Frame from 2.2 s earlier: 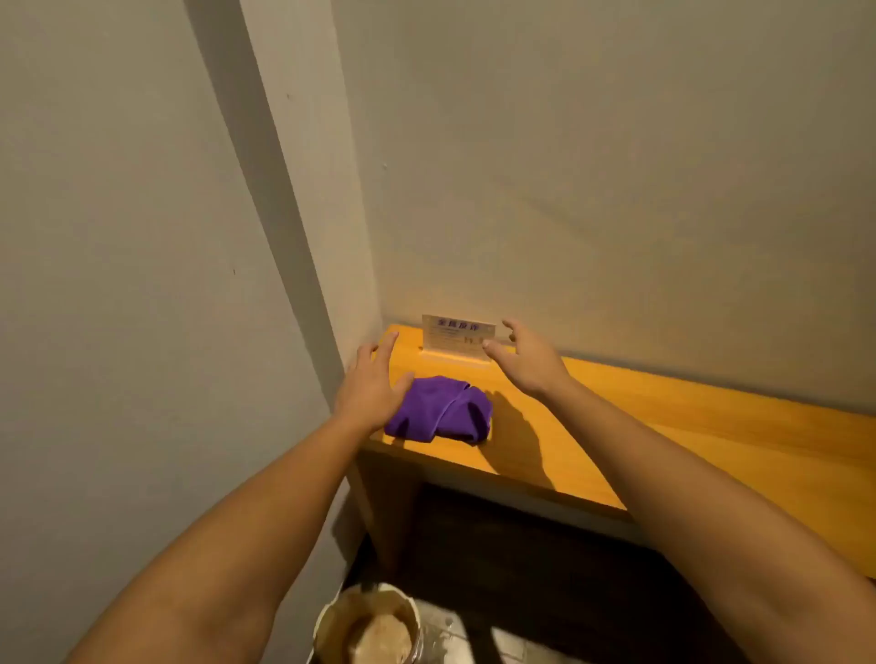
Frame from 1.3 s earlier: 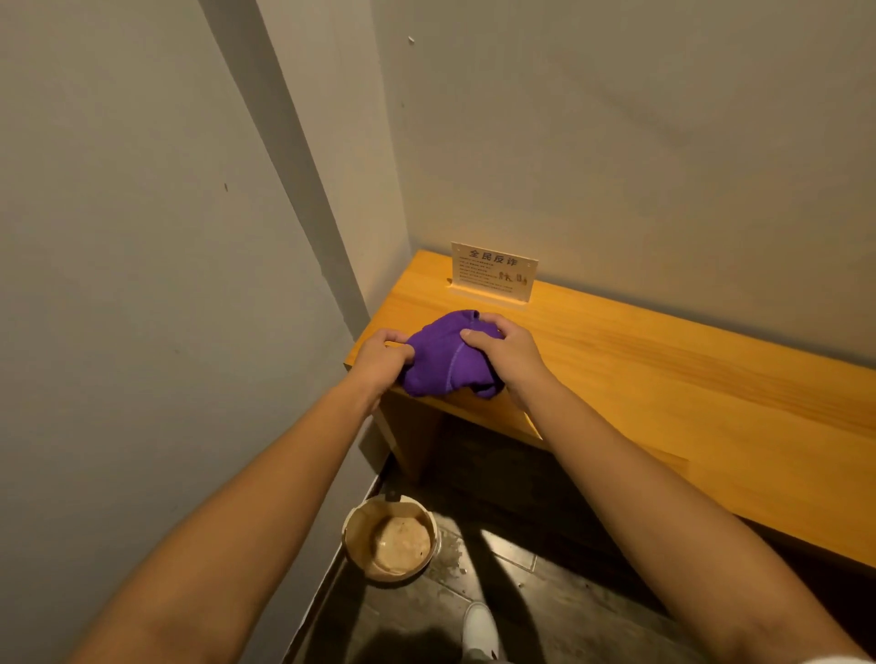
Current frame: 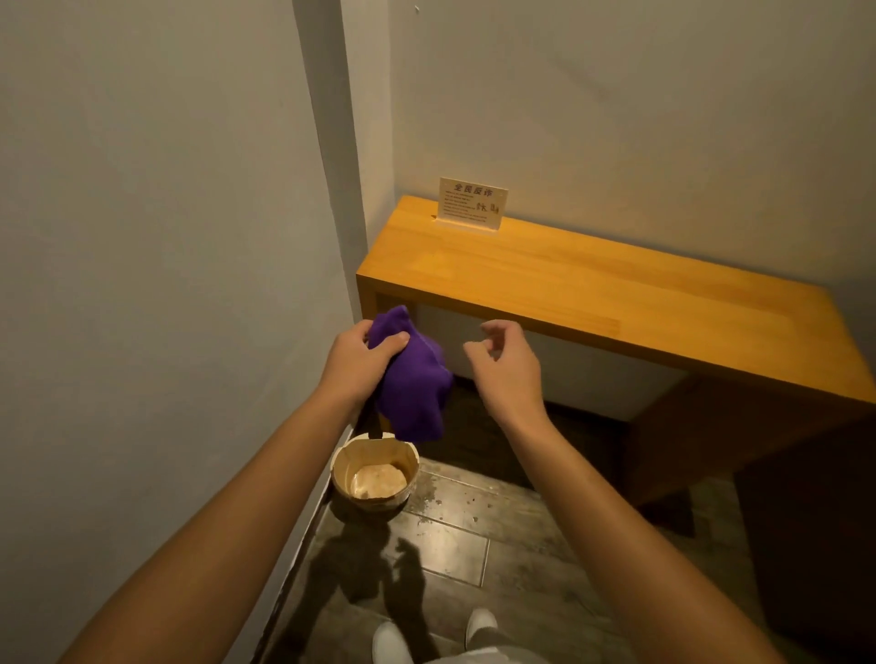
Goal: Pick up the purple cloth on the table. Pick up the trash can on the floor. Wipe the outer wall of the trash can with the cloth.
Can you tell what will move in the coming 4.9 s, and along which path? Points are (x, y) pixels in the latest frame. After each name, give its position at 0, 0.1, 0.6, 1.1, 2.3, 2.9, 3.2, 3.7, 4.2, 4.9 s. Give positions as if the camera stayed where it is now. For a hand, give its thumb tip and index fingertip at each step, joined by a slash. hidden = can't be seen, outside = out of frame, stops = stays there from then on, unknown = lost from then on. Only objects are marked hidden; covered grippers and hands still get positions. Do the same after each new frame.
purple cloth: (412, 376) (424, 379) (512, 426) (522, 489) (445, 499) (456, 479) stops
beige plastic trash can: (375, 474) (375, 474) (375, 474) (375, 474) (375, 474) (375, 474) (379, 473) (394, 484) (405, 491) (412, 491)
left hand: (404, 330)/(397, 324) (413, 336)/(404, 330) (486, 409)/(469, 409) (515, 467)/(492, 456) (430, 469)/(431, 468) (410, 480)/(404, 469) (413, 489)/(406, 483) (402, 469)/(400, 471) (410, 472)/(406, 470) (404, 478)/(405, 474)
right hand: (468, 341)/(482, 323) (453, 351)/(463, 346) (516, 384)/(504, 395) (506, 427)/(517, 415) (440, 524)/(450, 472) (450, 482)/(464, 463) (446, 477)/(458, 461) (457, 476)/(466, 457) (451, 471)/(455, 462) (460, 466)/(461, 462)

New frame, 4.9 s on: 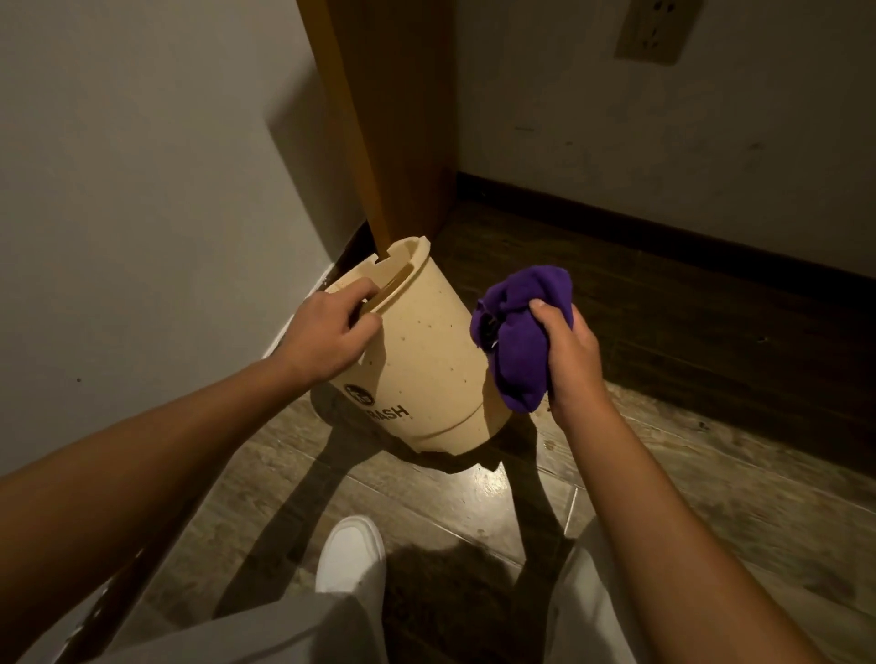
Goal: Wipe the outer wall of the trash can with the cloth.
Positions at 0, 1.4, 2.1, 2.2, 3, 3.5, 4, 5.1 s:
purple cloth: (521, 331) (499, 393) (447, 293) (429, 286) (485, 357) (515, 394) (495, 347) (473, 358)
beige plastic trash can: (408, 353) (390, 350) (394, 326) (394, 326) (402, 315) (400, 315) (411, 318) (399, 324)
left hand: (378, 310)/(387, 306) (376, 290)/(379, 307) (384, 296)/(393, 298) (390, 296)/(398, 296) (383, 275)/(384, 291) (370, 272)/(370, 289) (390, 294)/(386, 298) (368, 300)/(366, 319)
right hand: (534, 299)/(538, 292) (509, 359)/(511, 351) (470, 268)/(468, 248) (443, 271)/(452, 247) (502, 333)/(511, 323) (541, 358)/(543, 360) (518, 314)/(513, 312) (484, 332)/(488, 334)

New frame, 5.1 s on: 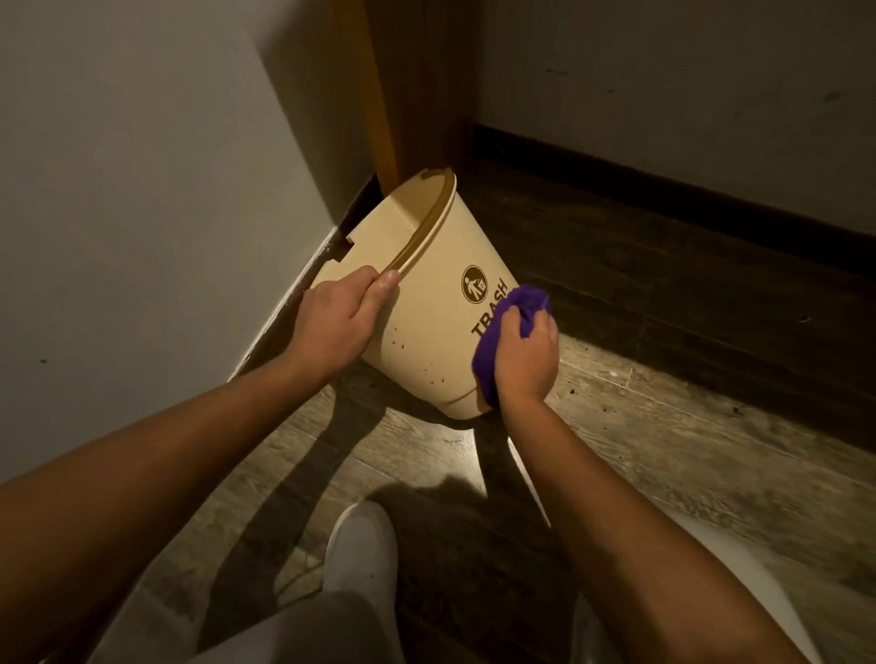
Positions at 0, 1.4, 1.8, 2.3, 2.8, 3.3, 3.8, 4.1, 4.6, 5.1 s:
purple cloth: (498, 338) (504, 311) (446, 279) (489, 297) (522, 365) (458, 280) (453, 272) (444, 273) (535, 340) (481, 245)
beige plastic trash can: (424, 301) (431, 309) (422, 302) (420, 301) (426, 306) (427, 317) (419, 305) (422, 314) (447, 314) (433, 326)
left hand: (386, 272)/(382, 293) (401, 254)/(399, 205) (401, 235)/(409, 196) (387, 229)/(390, 196) (370, 236)/(372, 203) (396, 234)/(392, 203) (408, 275)/(408, 250) (403, 269)/(415, 254) (442, 234)/(442, 178) (410, 212)/(413, 194)
right hand: (513, 309)/(515, 312) (521, 280)/(522, 284) (453, 274)/(474, 237) (466, 290)/(488, 273) (543, 331)/(537, 340) (468, 252)/(476, 241) (465, 241)/(500, 202) (442, 233)/(439, 244) (559, 295)/(545, 310) (514, 213)/(523, 169)

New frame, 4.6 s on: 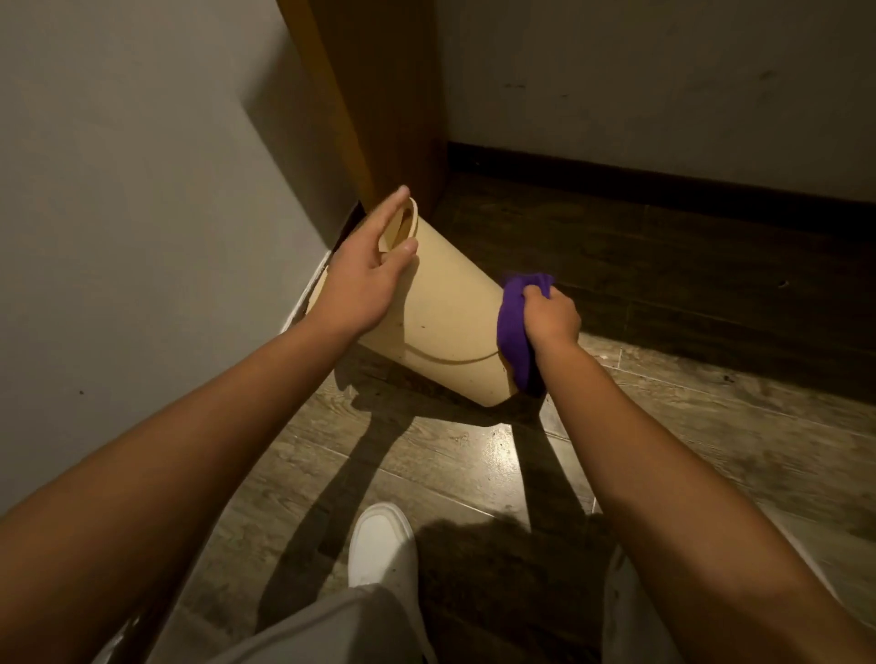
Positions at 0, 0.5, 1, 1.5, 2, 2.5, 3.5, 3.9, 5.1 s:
purple cloth: (517, 329) (449, 245) (450, 281) (527, 350) (535, 311) (458, 275) (518, 324) (523, 310) (456, 300)
beige plastic trash can: (427, 309) (418, 323) (417, 334) (426, 338) (425, 301) (426, 333) (424, 343) (411, 334) (413, 310)
left hand: (413, 239)/(408, 191) (385, 223)/(387, 209) (361, 239)/(363, 229) (333, 248)/(337, 241) (384, 260)/(390, 232) (388, 250)/(387, 244) (361, 268)/(363, 259) (389, 237)/(382, 231) (393, 267)/(393, 242)
right hand: (534, 285)/(522, 299) (473, 214)/(477, 175) (438, 276)/(447, 256) (549, 314)/(551, 321) (559, 274)/(550, 284) (472, 248)/(480, 227) (511, 326)/(534, 313) (537, 289)/(555, 274) (435, 314)/(449, 298)

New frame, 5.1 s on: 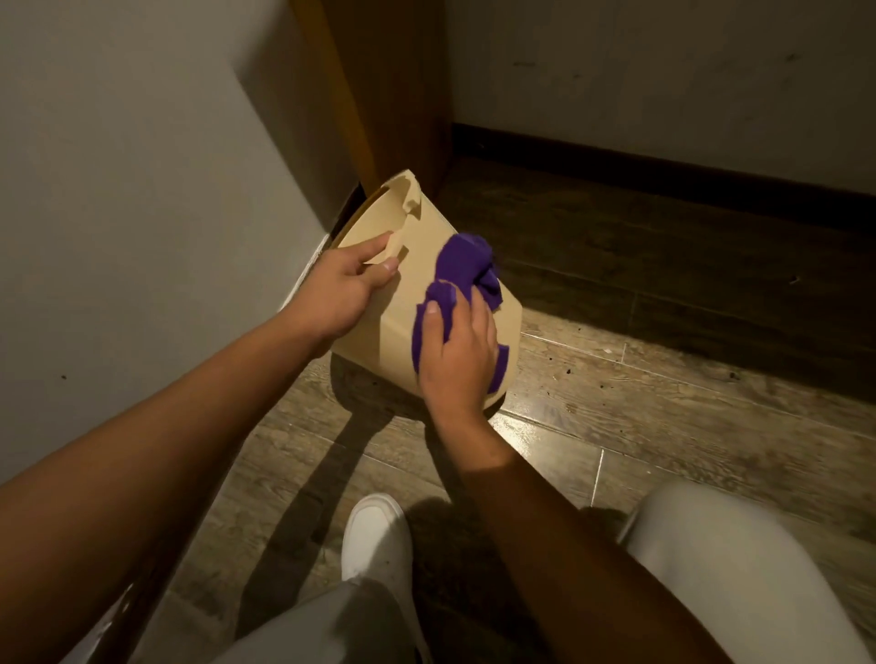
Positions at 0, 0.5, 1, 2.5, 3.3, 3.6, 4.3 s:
purple cloth: (458, 289) (502, 377) (496, 310) (522, 280) (527, 294) (470, 306) (482, 263)
left hand: (392, 253)/(394, 227) (387, 249)/(388, 225) (374, 257)/(376, 289) (360, 190)/(363, 240) (360, 206)/(361, 242) (358, 201)/(358, 242) (376, 196)/(370, 238)
right hand: (436, 304)/(451, 287) (519, 349)/(535, 345) (514, 279)/(517, 278) (534, 254)/(557, 235) (528, 269)/(548, 253) (457, 297)/(466, 275) (472, 223)/(492, 179)

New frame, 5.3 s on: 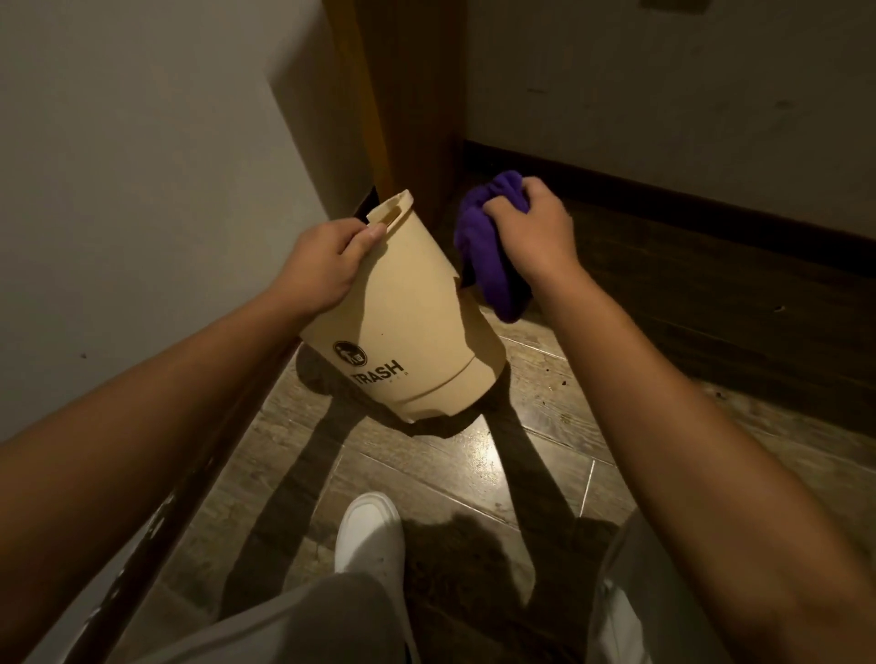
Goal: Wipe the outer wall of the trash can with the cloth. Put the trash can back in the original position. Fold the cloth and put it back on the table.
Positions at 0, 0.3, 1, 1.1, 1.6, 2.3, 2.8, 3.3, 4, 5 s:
purple cloth: (489, 246) (417, 248) (492, 338) (499, 355) (477, 286) (498, 319) outside hidden hidden hidden
beige plastic trash can: (404, 315) (390, 311) (391, 302) (390, 301) (369, 266) (370, 280) (354, 242) stops
left hand: (383, 225)/(385, 249) (388, 214)/(391, 242) (374, 196)/(378, 223) (372, 198)/(375, 224) (401, 269)/(401, 259) (446, 317)/(429, 296) outside/(472, 40) unknown
right hand: (492, 198)/(496, 190) (422, 224)/(433, 197) (470, 339)/(494, 319) (498, 337)/(517, 322) (442, 199)/(448, 246) (454, 261)/(464, 270) outside unknown

